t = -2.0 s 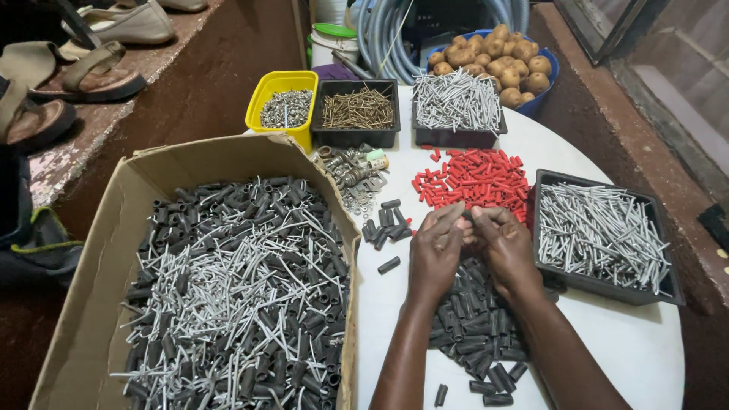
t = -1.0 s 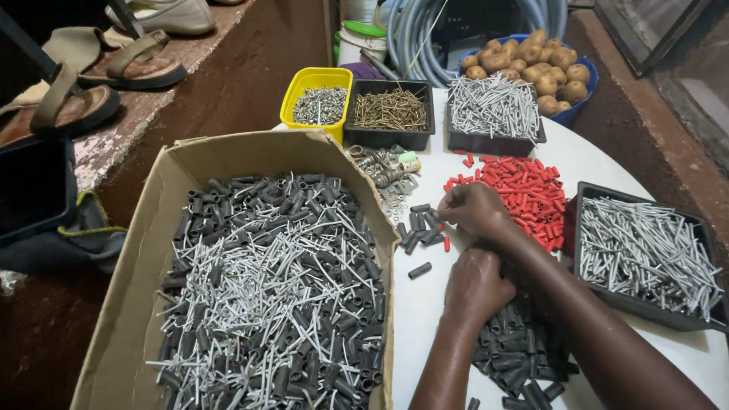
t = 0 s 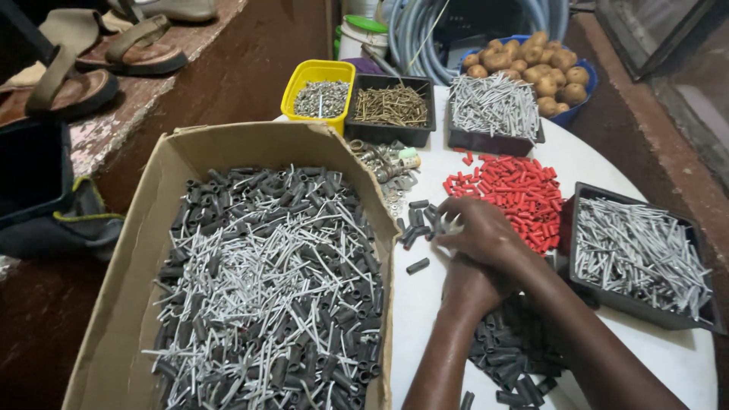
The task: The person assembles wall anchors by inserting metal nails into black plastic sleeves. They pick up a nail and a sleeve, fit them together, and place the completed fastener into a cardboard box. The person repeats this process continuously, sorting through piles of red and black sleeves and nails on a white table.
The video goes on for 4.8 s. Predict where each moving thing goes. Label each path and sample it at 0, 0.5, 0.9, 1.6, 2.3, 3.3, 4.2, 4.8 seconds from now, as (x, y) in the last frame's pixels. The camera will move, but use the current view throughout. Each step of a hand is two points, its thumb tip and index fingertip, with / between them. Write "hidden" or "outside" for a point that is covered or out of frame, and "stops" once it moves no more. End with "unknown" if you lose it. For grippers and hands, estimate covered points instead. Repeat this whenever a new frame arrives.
red plastic plug: (450, 240) (450, 240) (450, 240) (525, 315) (613, 404) hidden hidden hidden
left hand: (514, 261)/(502, 264) (515, 263)/(501, 261) (528, 261)/(515, 257) (502, 264)/(492, 263) (491, 272)/(480, 264) (550, 295)/(528, 267) (430, 244)/(433, 232) (456, 216)/(453, 201)
right hand: (438, 242)/(438, 214) (431, 231)/(420, 209) (456, 231)/(450, 216) (461, 221)/(458, 212) (596, 379)/(592, 360) (623, 345)/(625, 345) (402, 276)/(405, 260) (453, 240)/(452, 225)

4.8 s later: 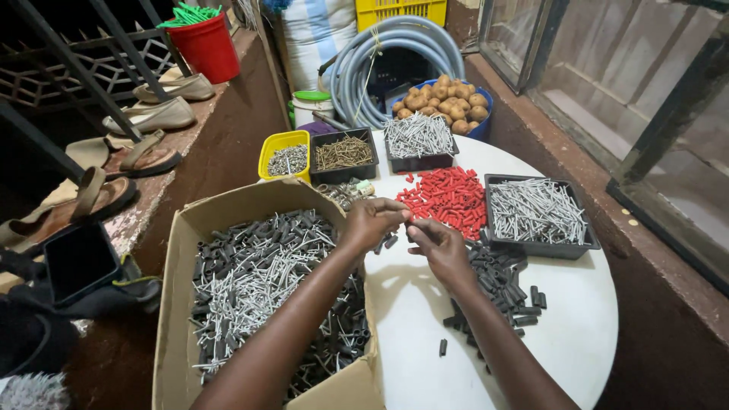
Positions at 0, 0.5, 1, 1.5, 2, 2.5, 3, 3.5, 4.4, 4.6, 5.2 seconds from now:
black plastic sleeve: hidden hidden hidden hidden (408, 227) (420, 228) (413, 215) (413, 216) (414, 219) (417, 214) (425, 216)
left hand: (407, 212)/(404, 203) (416, 210)/(414, 202) (418, 218)/(416, 207) (411, 210)/(413, 212) (412, 247)/(409, 222) (416, 229)/(414, 211) (399, 212)/(402, 211) (432, 249)/(436, 246) (405, 211)/(410, 204) (402, 214)/(408, 210) (411, 215)/(416, 214)
right hand: (410, 229)/(408, 220) (421, 227)/(424, 216) (422, 228)/(425, 220) (424, 222)/(420, 218) (422, 232)/(412, 227) (428, 236)/(424, 232) (442, 238)/(439, 232) (434, 243)/(429, 239) (435, 239)/(430, 237) (453, 222)/(442, 230) (446, 220)/(447, 221)

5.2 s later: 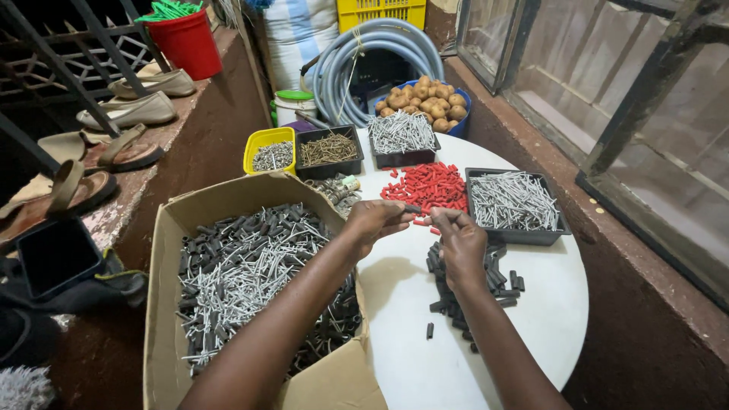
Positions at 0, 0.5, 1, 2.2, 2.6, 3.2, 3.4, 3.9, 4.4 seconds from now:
black plastic sleeve: (429, 330) (429, 330) (429, 330) (429, 330) (429, 330) (438, 321) (441, 319) (449, 311) (442, 285)
red plastic plug: hidden hidden hidden hidden hidden hidden hidden (477, 304) (447, 288)
left hand: (399, 206)/(404, 206) (409, 205)/(411, 203) (403, 200)/(405, 195) (366, 223)/(361, 225) (382, 215)/(378, 209) (473, 257)/(468, 246) (446, 279)/(441, 269) (438, 310)/(437, 305) (438, 279)/(445, 272)
right hand: (434, 209)/(434, 211) (432, 209)/(431, 208) (411, 213)/(413, 195) (425, 204)/(427, 209) (489, 244)/(473, 228) (515, 250)/(509, 238) (528, 269)/(528, 268) (478, 307)/(480, 300) (455, 282)/(446, 275)

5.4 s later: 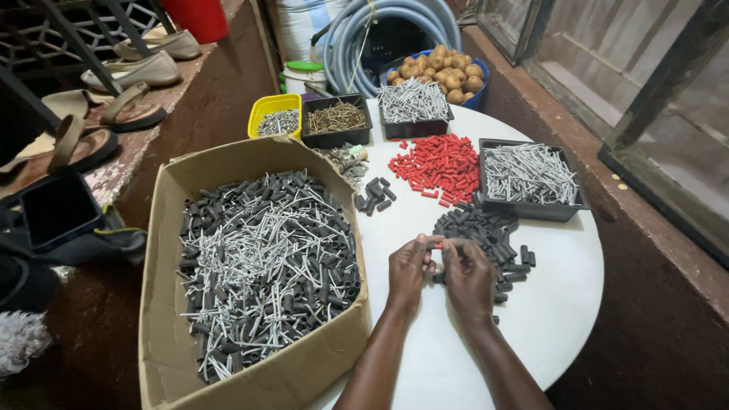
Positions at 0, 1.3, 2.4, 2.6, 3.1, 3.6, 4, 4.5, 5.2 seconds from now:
black plastic sleeve: (432, 244) (424, 245) (417, 247) (422, 246) (412, 244) (404, 243) hidden hidden hidden
red plastic plug: (439, 245) (430, 248) (422, 256) hidden hidden hidden hidden hidden hidden
left hand: (424, 235)/(441, 239) (415, 236)/(430, 241) (410, 228)/(424, 244) (415, 231)/(427, 244) (403, 234)/(422, 241) (387, 230)/(385, 222) (386, 224)/(384, 226) (392, 226)/(384, 219) (438, 241)/(435, 238)
right hand: (444, 244)/(443, 246) (432, 251)/(436, 244) (427, 262)/(423, 259) (428, 254)/(424, 251) (414, 242)/(431, 236) (406, 236)/(408, 232) (374, 214)/(376, 211) (460, 186)/(454, 183) (446, 206)/(446, 199)

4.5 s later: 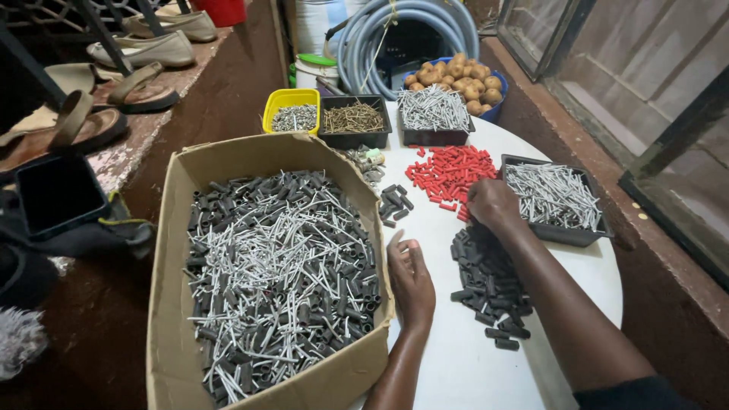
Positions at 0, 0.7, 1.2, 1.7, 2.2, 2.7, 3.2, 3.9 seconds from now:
left hand: (412, 242)/(401, 234) (457, 262)/(454, 258) (452, 263)/(451, 259) (455, 265)/(453, 260) (454, 266)/(452, 261) (454, 264)/(455, 260) stops
right hand: (475, 202)/(469, 199) (459, 222)/(460, 214) (463, 209)/(462, 204) (453, 216)/(453, 209) (454, 214)/(455, 209) (447, 183)/(441, 177) (477, 142)/(476, 141) (448, 145)/(448, 149)

